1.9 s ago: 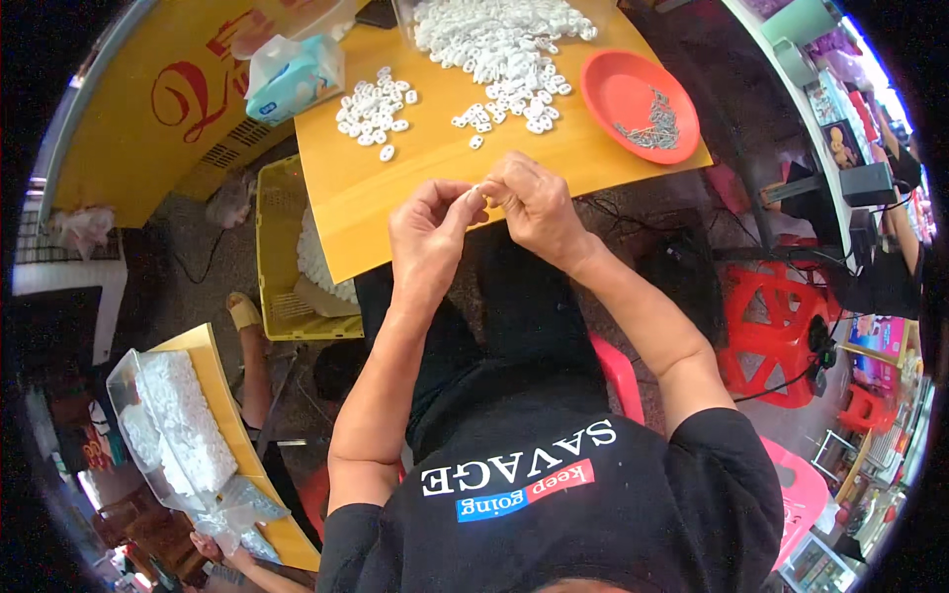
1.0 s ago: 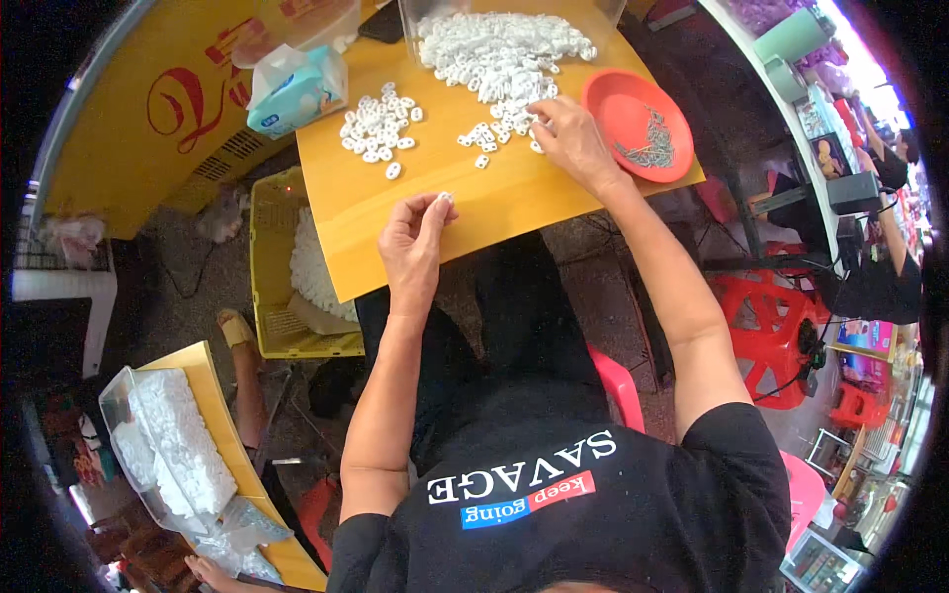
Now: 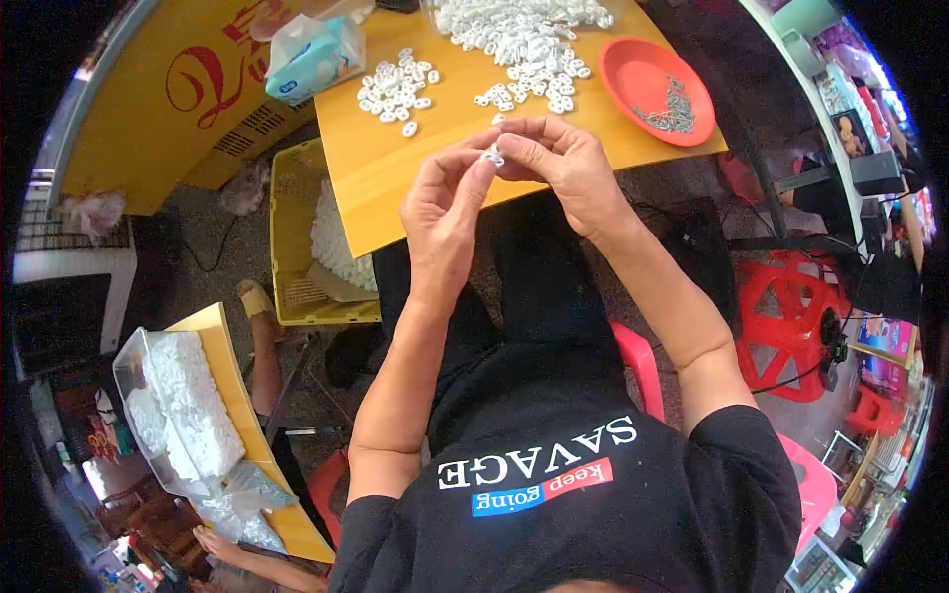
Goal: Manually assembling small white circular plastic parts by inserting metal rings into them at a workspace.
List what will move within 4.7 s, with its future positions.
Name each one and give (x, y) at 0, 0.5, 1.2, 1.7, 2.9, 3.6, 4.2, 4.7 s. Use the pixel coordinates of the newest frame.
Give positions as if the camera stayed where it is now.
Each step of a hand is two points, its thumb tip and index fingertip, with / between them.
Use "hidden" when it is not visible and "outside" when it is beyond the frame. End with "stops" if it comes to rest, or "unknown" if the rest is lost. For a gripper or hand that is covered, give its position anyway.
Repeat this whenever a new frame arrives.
small white plastic insert: (491, 157) (480, 154) (482, 152) (499, 163) (486, 163) (485, 162) (456, 170) (449, 179)
white oval plastic shell: (497, 151) (496, 130) (494, 140) (500, 145) (503, 142) (488, 151) (460, 161) (450, 171)
left hand: (488, 167)/(488, 156) (481, 157)/(480, 158) (477, 154)/(480, 162) (496, 170)/(492, 165) (482, 164)/(484, 167) (483, 164)/(480, 170) (453, 175)/(455, 178) (445, 185)/(447, 184)
right hand: (513, 134)/(502, 128) (515, 126)/(510, 125) (513, 139)/(506, 132) (512, 143)/(500, 128) (517, 143)/(503, 133) (503, 153)/(493, 142) (473, 164)/(464, 154) (463, 169)/(456, 162)

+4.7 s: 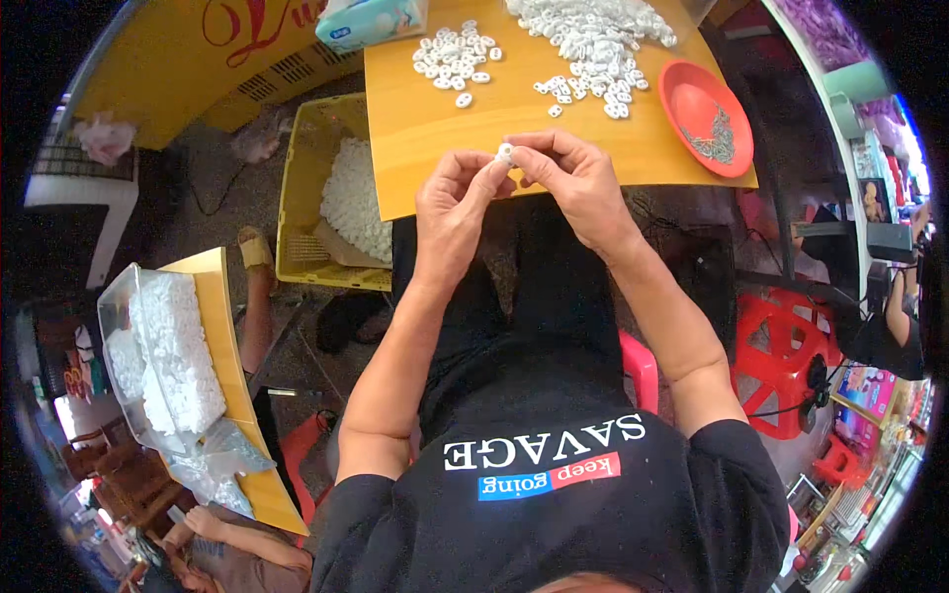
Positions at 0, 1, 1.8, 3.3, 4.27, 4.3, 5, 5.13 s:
small white plastic insert: (503, 159) (319, 165) hidden hidden hidden hidden hidden hidden
white oval plastic shell: (506, 151) (325, 169) hidden hidden hidden hidden hidden hidden
small white plastic insert: (555, 111) hidden (555, 113) (525, 122) (515, 137) stops
left hand: (498, 163)/(499, 163) (346, 167)/(320, 150) (506, 164)/(508, 148) (509, 130)/(511, 122) (499, 144)/(500, 137) stops
right hand: (521, 152)/(512, 143) (481, 112)/(475, 103) (563, 113)/(567, 106) (578, 90)/(577, 88) (713, 123)/(715, 121) (713, 120)/(714, 117) (703, 108)/(706, 105) (700, 110)/(703, 107)

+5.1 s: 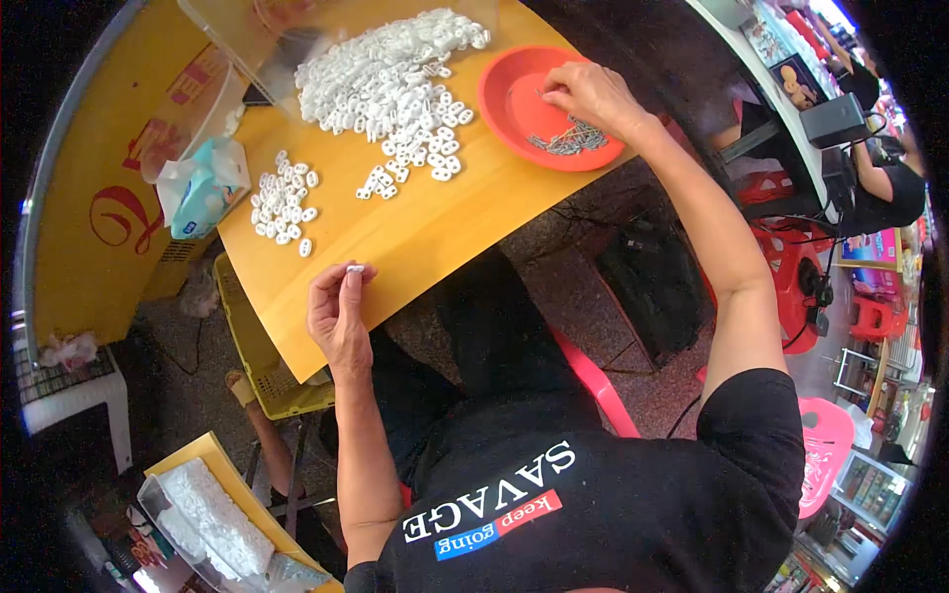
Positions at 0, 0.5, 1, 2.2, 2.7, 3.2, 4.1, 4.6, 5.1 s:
small white plastic insert: (356, 268) (357, 268) (359, 262) hidden (358, 263) stops
right hand: (552, 94)/(555, 87) (548, 94)/(556, 91) (573, 73)/(570, 64) (569, 82)/(571, 77) (558, 98)/(560, 89) (566, 89)/(569, 84) (591, 68)/(586, 62) (573, 93)/(571, 85) (563, 81)/(568, 76)

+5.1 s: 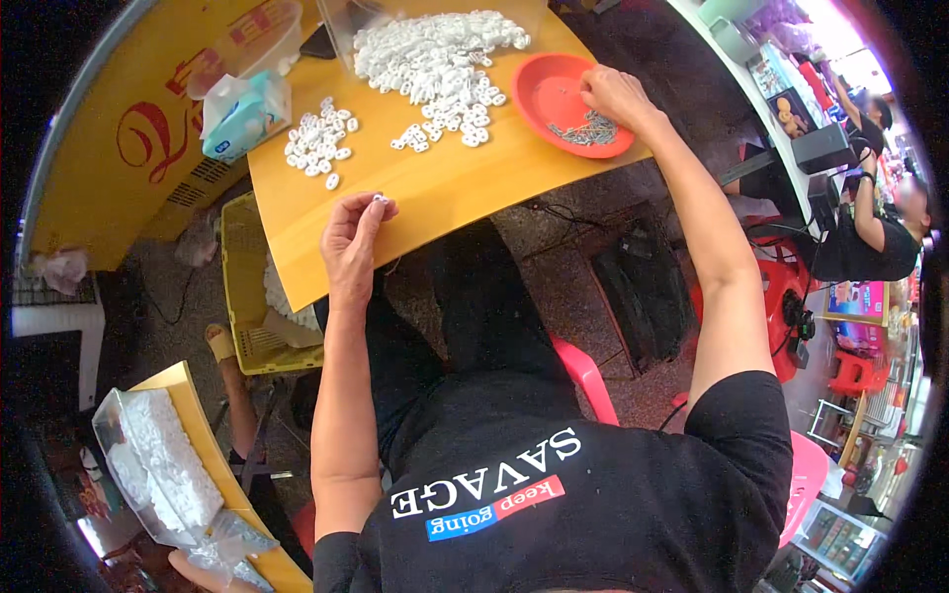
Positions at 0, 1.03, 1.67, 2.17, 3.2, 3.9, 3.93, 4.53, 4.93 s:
small white plastic insert: (380, 197) (382, 198) (382, 199) (381, 198) (373, 215) (373, 221) (374, 221) (385, 214) (395, 207)
left hand: (376, 203)/(378, 196) (378, 203)/(379, 196) (378, 203)/(380, 197) (376, 204)/(379, 196) (372, 222)/(375, 218) (375, 225)/(377, 224) (374, 224)/(377, 225) (386, 216)/(389, 219) (393, 210)/(400, 213)
right hand: (586, 91)/(591, 88) (588, 91)/(591, 87) (583, 94)/(585, 88) (585, 84)/(588, 80) (379, 197)/(379, 204) (385, 200)/(386, 211) (384, 200)/(386, 211) (391, 201)/(396, 211) (404, 195)/(412, 198)

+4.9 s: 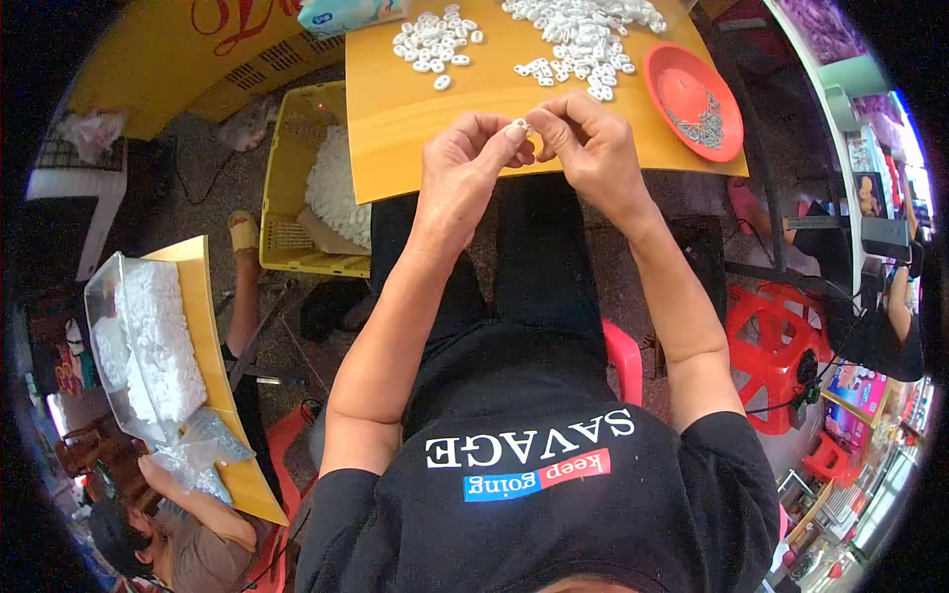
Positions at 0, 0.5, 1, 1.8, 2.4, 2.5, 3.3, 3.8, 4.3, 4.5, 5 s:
small white plastic insert: (520, 125) (513, 132) (507, 126) (444, 119) (487, 122) (491, 126) (493, 132) stops
white oval plastic shell: hidden hidden hidden (463, 56) (504, 111) (505, 119) (510, 117) (507, 122) (512, 119) stops
left hand: (519, 126)/(520, 132) (513, 133)/(511, 138) (506, 131)/(503, 137) (443, 122)/(446, 128) (485, 127)/(487, 122) (491, 131)/(494, 126) (494, 133)/(495, 138) stops
right hand: (536, 115)/(538, 123) (527, 124)/(536, 130) (513, 120)/(512, 130) (468, 60)/(474, 53) (508, 96)/(494, 97) (511, 102)/(498, 101) (526, 118)/(514, 106) (522, 123)/(513, 111) (525, 123)/(519, 110) stops

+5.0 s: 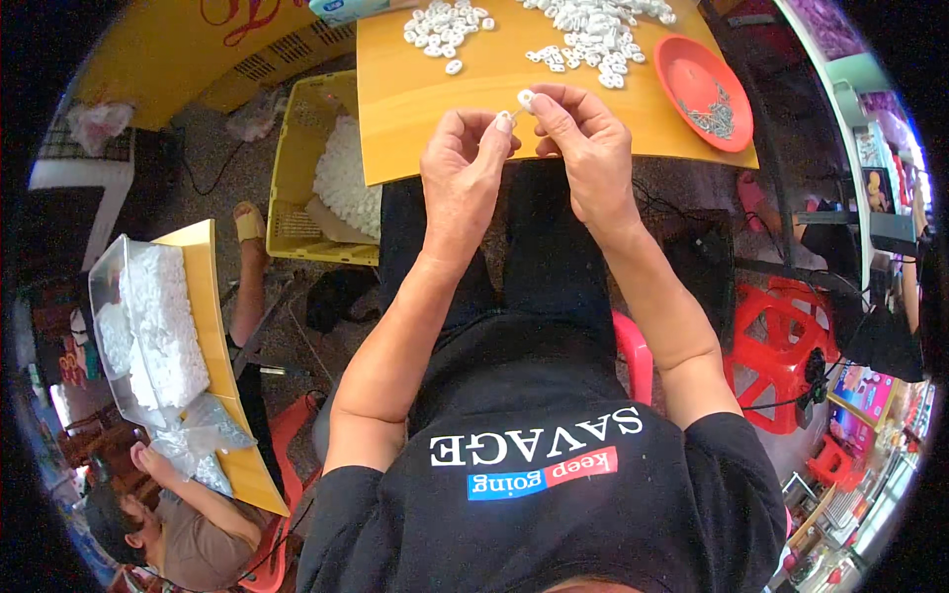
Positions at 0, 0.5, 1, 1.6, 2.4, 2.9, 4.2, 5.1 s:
small white plastic insert: (504, 116) (502, 114) (507, 117) (495, 122) (460, 132) hidden hidden hidden
white oval plastic shell: (526, 99) (518, 104) (515, 110) (502, 112) (462, 130) hidden hidden hidden
left hand: (505, 119)/(502, 126) (502, 117)/(501, 125) (507, 120)/(508, 124) (493, 133)/(491, 127) (455, 138)/(481, 124) (335, 114)/(301, 100) (478, 109)/(481, 97) (497, 99)/(504, 90)
right hand: (539, 99)/(534, 97) (529, 109)/(526, 98) (530, 115)/(524, 108) (521, 113)/(512, 110) (483, 134)/(489, 94) (549, 53)/(548, 48) (520, 65)/(516, 64) (521, 69)/(525, 64)

